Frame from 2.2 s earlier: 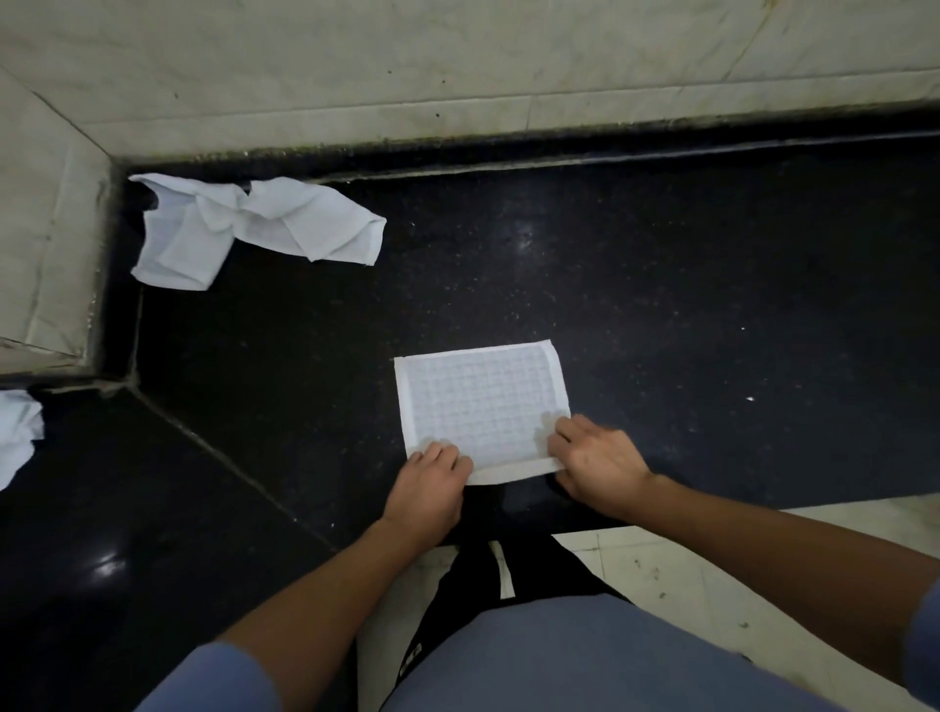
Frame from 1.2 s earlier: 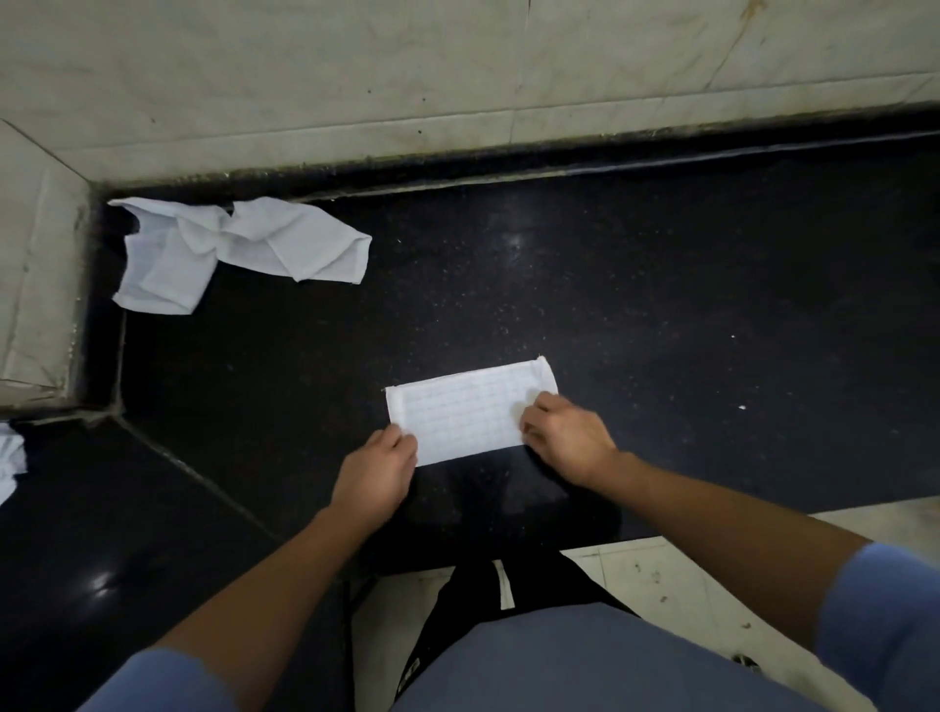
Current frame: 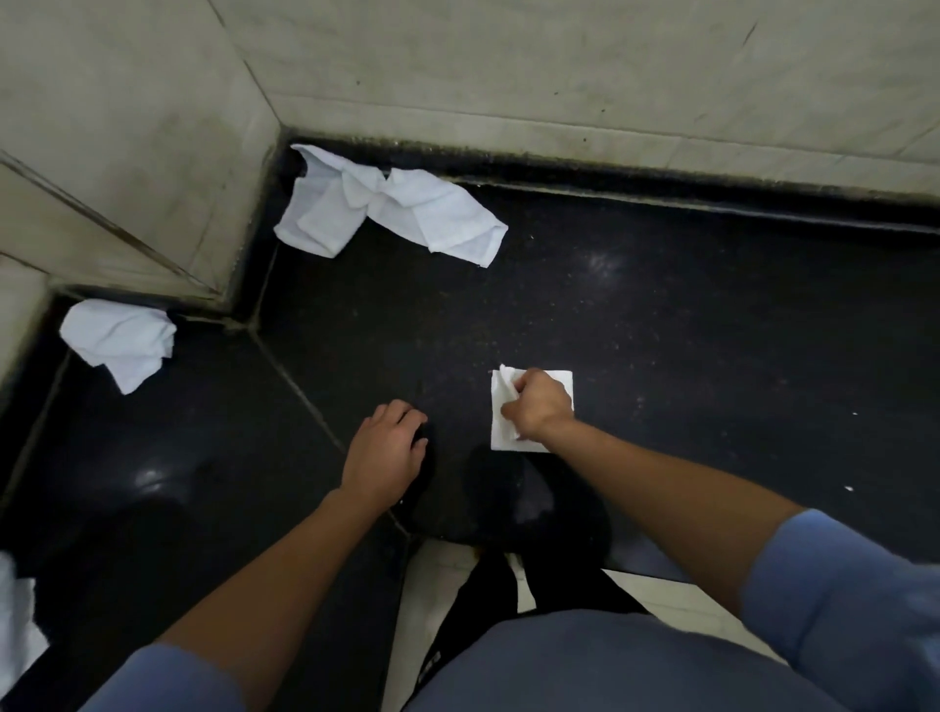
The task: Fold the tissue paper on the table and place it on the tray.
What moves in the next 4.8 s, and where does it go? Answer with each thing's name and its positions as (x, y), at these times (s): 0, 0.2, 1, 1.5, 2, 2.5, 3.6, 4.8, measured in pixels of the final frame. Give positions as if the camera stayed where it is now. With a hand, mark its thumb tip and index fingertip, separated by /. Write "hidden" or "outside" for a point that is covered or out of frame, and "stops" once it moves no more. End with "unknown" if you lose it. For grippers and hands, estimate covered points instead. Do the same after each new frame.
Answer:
white tissue paper: (529, 410) (528, 409) (530, 414) (618, 431) outside outside outside outside
left hand: (422, 441)/(420, 421) (429, 434)/(427, 417) (464, 448)/(465, 415) (481, 419)/(483, 395) (908, 518)/(902, 493) outside outside outside
right hand: (505, 409)/(514, 395) (489, 405)/(512, 394) (527, 403)/(532, 361) (609, 425)/(629, 418) outside outside outside outside

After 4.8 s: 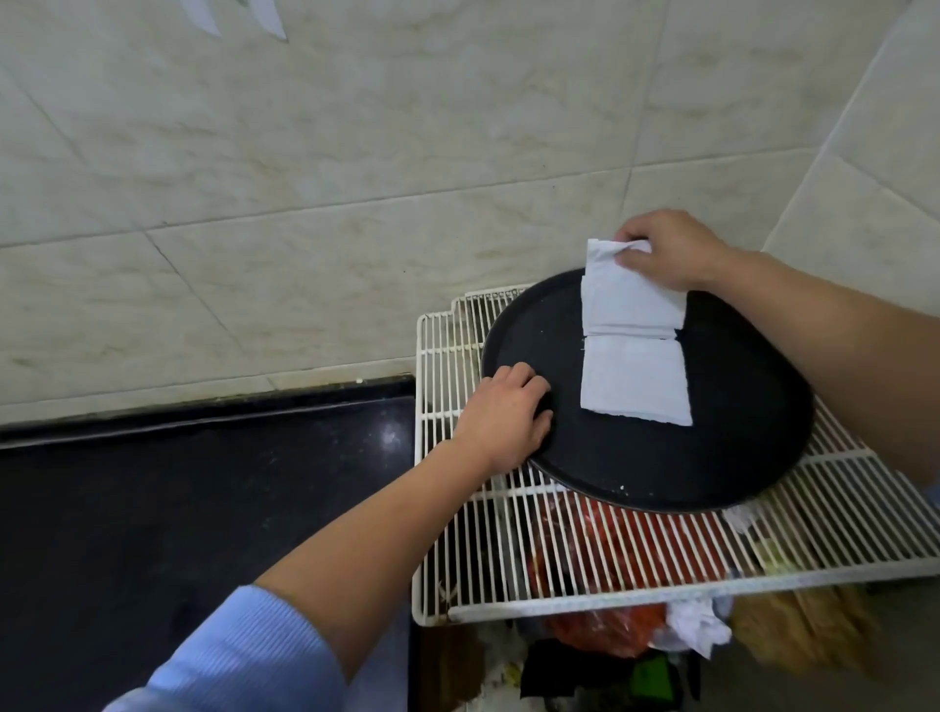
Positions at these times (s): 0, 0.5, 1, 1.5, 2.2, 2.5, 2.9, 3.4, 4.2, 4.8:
white tissue paper: (632, 291) (625, 302) (610, 308) (486, 358) hidden hidden hidden hidden hidden hidden
left hand: (550, 410)/(546, 385) (550, 408)/(546, 383) (526, 405)/(527, 378) (61, 628)/(69, 610) outside outside outside outside outside outside
right hand: (622, 255)/(615, 253) (614, 272)/(609, 256) (571, 285)/(581, 267) (152, 465)/(183, 446) outside outside outside outside outside outside

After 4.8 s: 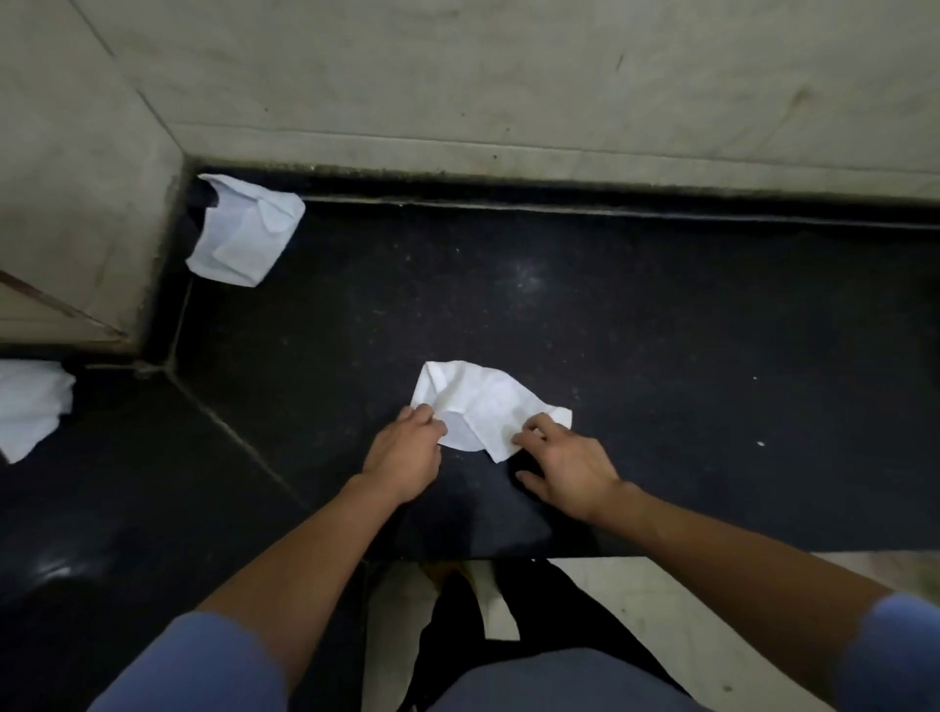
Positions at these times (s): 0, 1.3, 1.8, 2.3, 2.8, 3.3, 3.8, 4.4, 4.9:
white tissue paper: (482, 408) (471, 411) (468, 414) (474, 417) (500, 451) (497, 428) (494, 424) (499, 423) (464, 425)
left hand: (436, 440)/(442, 427) (428, 441)/(425, 423) (443, 490)/(435, 464) (477, 498)/(464, 476) (439, 512)/(444, 517) (422, 405)/(429, 402) (455, 448)/(449, 454) (437, 446)/(441, 414) (360, 474)/(360, 450)
right hand: (522, 472)/(517, 440) (546, 398)/(557, 386) (550, 421)/(556, 415) (545, 481)/(539, 465) (584, 494)/(582, 489) (575, 386)/(568, 384) (542, 449)/(540, 450) (566, 420)/(578, 416) (452, 422)/(459, 422)

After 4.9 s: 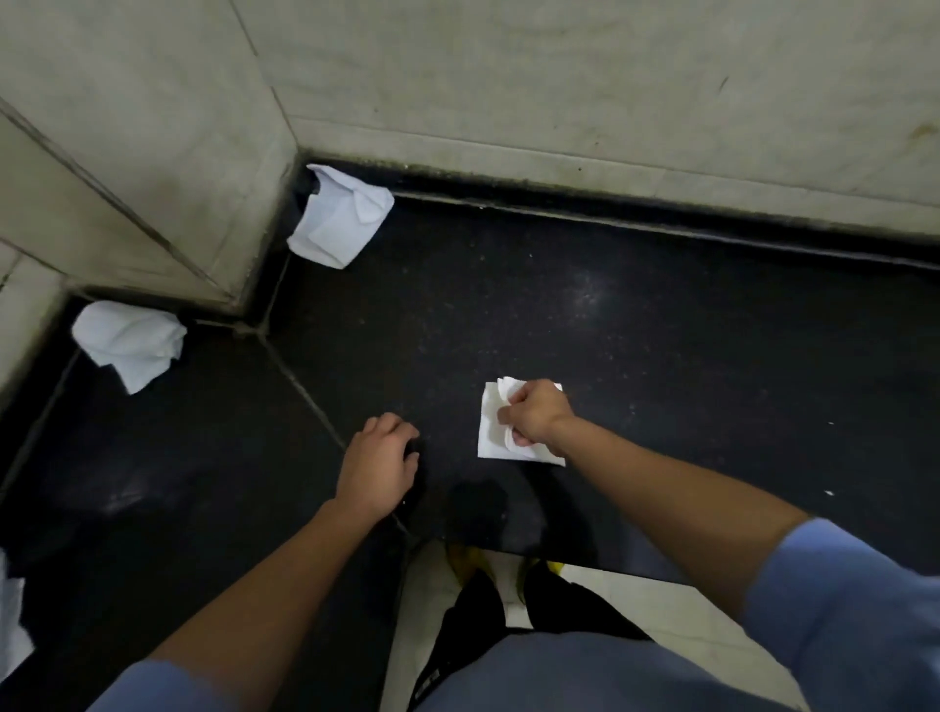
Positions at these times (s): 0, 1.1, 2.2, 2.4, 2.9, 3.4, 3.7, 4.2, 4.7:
white tissue paper: (515, 423) (518, 423) outside outside outside outside outside outside outside
left hand: (416, 452)/(418, 430) (468, 441)/(470, 394) (890, 617)/(889, 579) outside outside outside outside outside outside
right hand: (507, 418)/(514, 418) (522, 412)/(528, 374) outside outside outside outside outside outside outside

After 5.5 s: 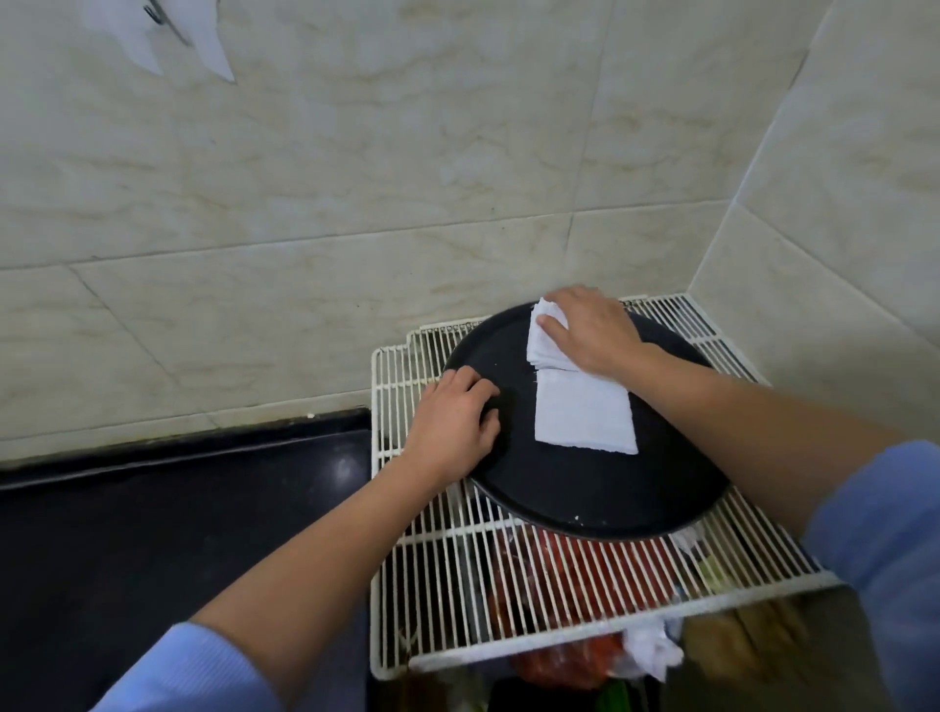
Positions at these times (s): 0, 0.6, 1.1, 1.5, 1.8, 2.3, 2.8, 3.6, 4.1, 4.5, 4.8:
left hand: (495, 411)/(495, 388) outside unknown
right hand: (544, 315)/(550, 295) (21, 649)/(25, 608) outside outside outside outside outside outside outside outside outside

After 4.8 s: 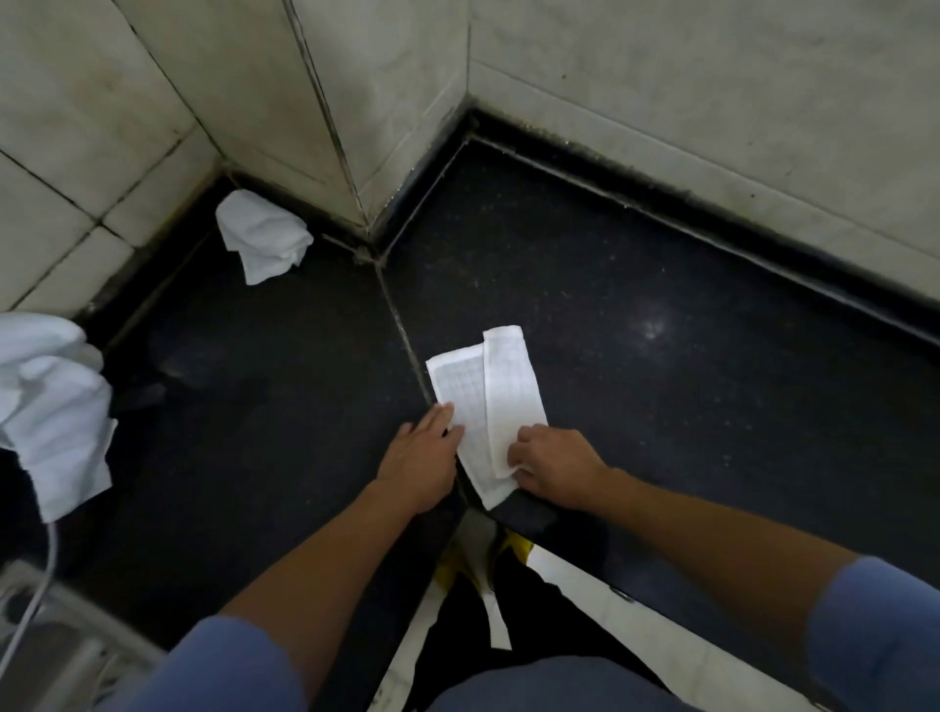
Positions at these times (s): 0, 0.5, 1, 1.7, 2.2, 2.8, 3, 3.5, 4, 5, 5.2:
white tissue paper: (489, 413) (521, 428) (518, 410) (524, 409) (536, 418) (541, 430) (546, 427) (535, 412) (531, 411) (509, 418) (498, 420)
left hand: (451, 451)/(462, 413) (458, 448)/(463, 416) (457, 450)/(465, 417) (482, 437)/(487, 429) (506, 488)/(509, 479) (500, 490)/(509, 490) (487, 451)/(498, 449) (462, 393)/(456, 401) (470, 440)/(462, 437) (424, 461)/(420, 435) (402, 480)/(397, 452)
right hand: (513, 471)/(511, 459) (608, 429)/(614, 425) (580, 413)/(585, 373) (610, 500)/(598, 472) (611, 488)/(603, 477) (613, 458)/(602, 458) (617, 429)/(608, 424) (583, 371)/(588, 364) (593, 431)/(593, 430) (510, 405)/(518, 400) (478, 422)/(484, 420)

